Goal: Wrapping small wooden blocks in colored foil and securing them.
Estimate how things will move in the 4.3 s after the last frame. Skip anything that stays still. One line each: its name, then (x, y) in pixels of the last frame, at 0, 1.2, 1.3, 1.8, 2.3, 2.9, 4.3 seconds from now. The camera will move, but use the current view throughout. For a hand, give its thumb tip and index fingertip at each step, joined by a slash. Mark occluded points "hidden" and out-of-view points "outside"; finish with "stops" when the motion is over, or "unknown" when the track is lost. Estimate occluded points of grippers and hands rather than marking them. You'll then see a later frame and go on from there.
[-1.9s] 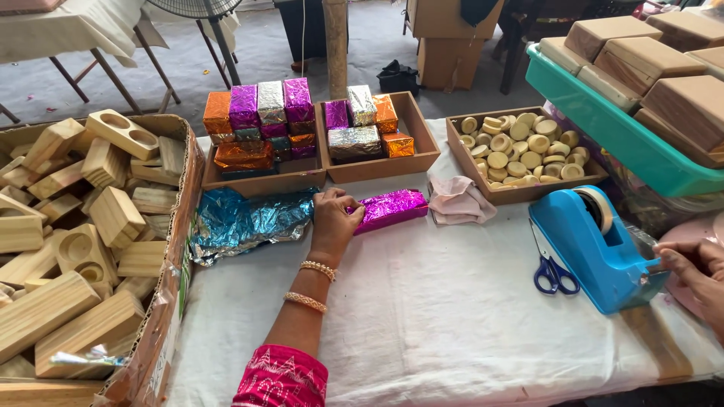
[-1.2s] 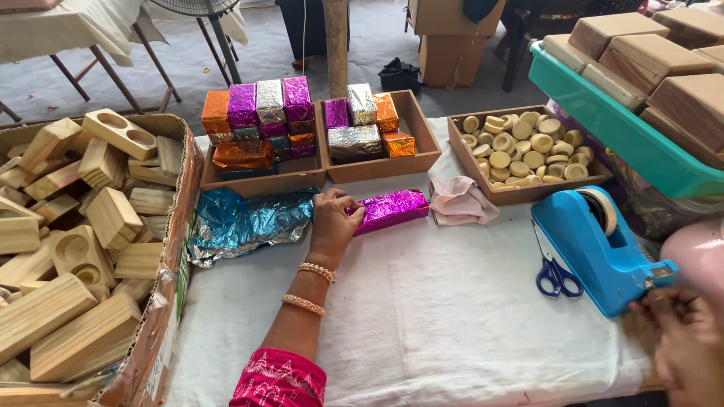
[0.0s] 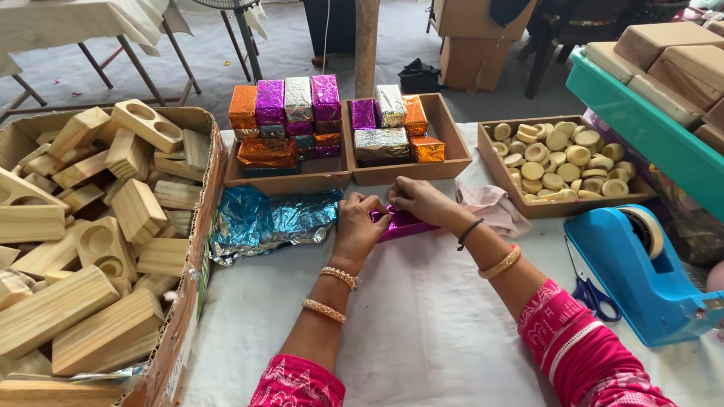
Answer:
magenta foil-wrapped wooden block: (402, 223) (407, 224) (404, 225) (420, 218) (411, 192) (417, 209) (418, 216)
left hand: (392, 221)/(384, 212) (394, 221)/(378, 211) (393, 221)/(376, 209) (421, 236)/(393, 198) (416, 217)/(385, 191) (424, 204)/(408, 189) (410, 200)/(396, 194)
right hand: (392, 199)/(396, 197) (386, 209)/(393, 201) (384, 207)/(394, 200) (449, 172)/(447, 193) (428, 197)/(426, 199) (426, 219)/(425, 186) (422, 206)/(422, 187)

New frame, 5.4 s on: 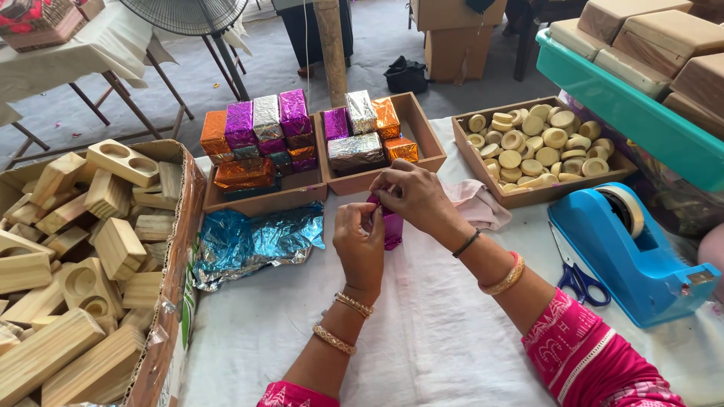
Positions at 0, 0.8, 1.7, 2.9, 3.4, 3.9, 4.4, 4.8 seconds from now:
left hand: (382, 209)/(374, 209) (382, 219)/(381, 203) (383, 223)/(384, 208) (378, 212)/(371, 181) (378, 211)/(380, 195) (377, 213)/(384, 199) stops
right hand: (377, 192)/(377, 187) (385, 194)/(383, 179) (379, 197)/(370, 189) (391, 213)/(389, 202) (394, 194)/(387, 189) (426, 188)/(415, 183) (689, 266)/(695, 258) (672, 260)/(680, 253)

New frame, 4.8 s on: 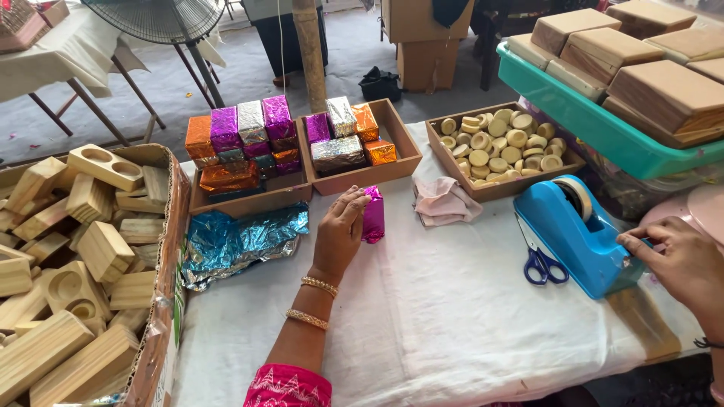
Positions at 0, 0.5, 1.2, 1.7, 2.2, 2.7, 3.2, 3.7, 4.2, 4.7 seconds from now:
left hand: (364, 208)/(369, 196) (364, 209)/(370, 197) (365, 207)/(370, 196) (365, 206)/(369, 195) (366, 206)/(368, 198) (368, 204)/(361, 199) (368, 206)/(366, 190) (374, 210)/(357, 181) (372, 209)/(366, 195) (369, 210)/(368, 196)
right hand: (622, 242)/(629, 236) (655, 244)/(661, 240) (641, 282)/(642, 287) (455, 224)/(456, 225) (369, 187)/(378, 188) (362, 193)/(372, 181) (374, 192)/(376, 177) (383, 180)/(379, 173) (381, 174)/(384, 173) (545, 207)/(555, 199)

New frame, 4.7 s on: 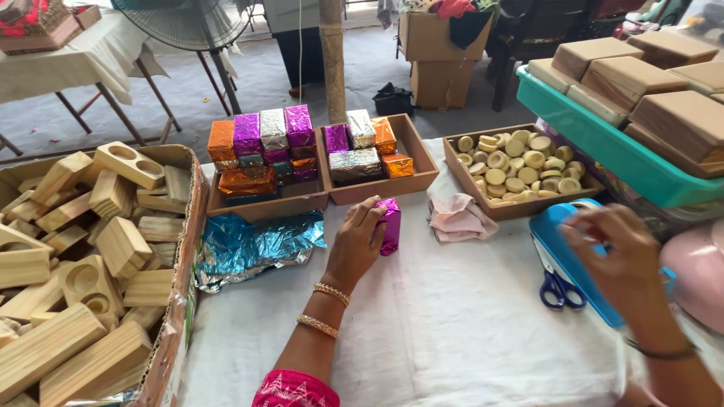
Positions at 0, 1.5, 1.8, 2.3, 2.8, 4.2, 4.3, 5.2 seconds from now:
right hand: (565, 230)/(575, 222) (712, 276)/(693, 279) (640, 252)/(645, 251) (619, 233)/(620, 228) (660, 249)/(659, 240) (665, 301)/(666, 289) (662, 293)/(668, 288) (668, 292)/(673, 288)

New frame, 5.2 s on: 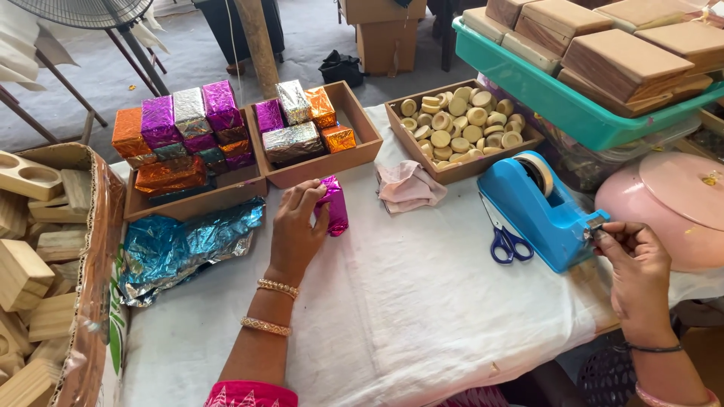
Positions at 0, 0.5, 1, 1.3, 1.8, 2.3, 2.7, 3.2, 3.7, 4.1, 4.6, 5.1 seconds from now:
right hand: (603, 235)/(607, 231) (606, 232)/(608, 233) (602, 237)/(599, 241) (595, 240)/(597, 240) (607, 235)/(608, 237) (610, 241)/(614, 233) (605, 242)/(605, 240) (606, 248)/(608, 251) (467, 216)/(467, 212) (331, 182)/(337, 182) (326, 184)/(336, 181) (329, 189)/(338, 175)

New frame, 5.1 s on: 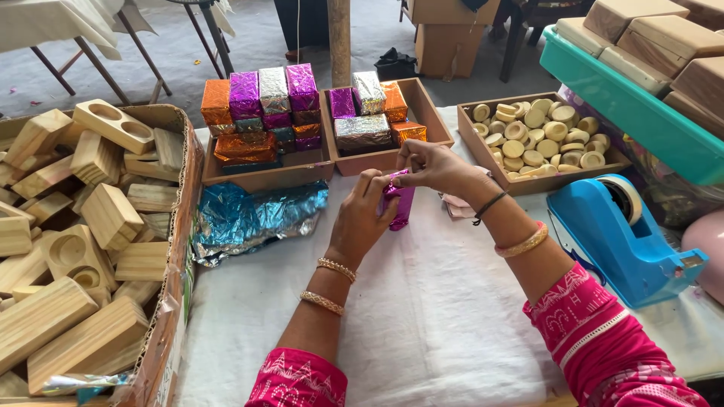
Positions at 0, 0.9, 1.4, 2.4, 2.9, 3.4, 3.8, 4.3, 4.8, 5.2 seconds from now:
magenta foil-wrapped wooden block: (398, 200) (396, 199) (391, 181) (399, 199) (403, 202) (400, 203) (396, 203) stops
left hand: (398, 198)/(388, 178) (404, 201)/(390, 165) (385, 185)/(361, 165) (392, 193)/(388, 180) (390, 195)/(395, 178) (401, 186)/(380, 163) (397, 189)/(385, 161) (394, 186)/(389, 164) (391, 185)/(388, 165) (392, 180)/(389, 166)
right hand: (393, 183)/(402, 171) (397, 180)/(394, 168) (420, 170)/(402, 164) (404, 197)/(396, 166) (405, 197)/(399, 168) (403, 196)/(398, 168) (402, 188)/(401, 161) (403, 173)/(403, 154) (397, 188)/(405, 158) (398, 184)/(400, 161)

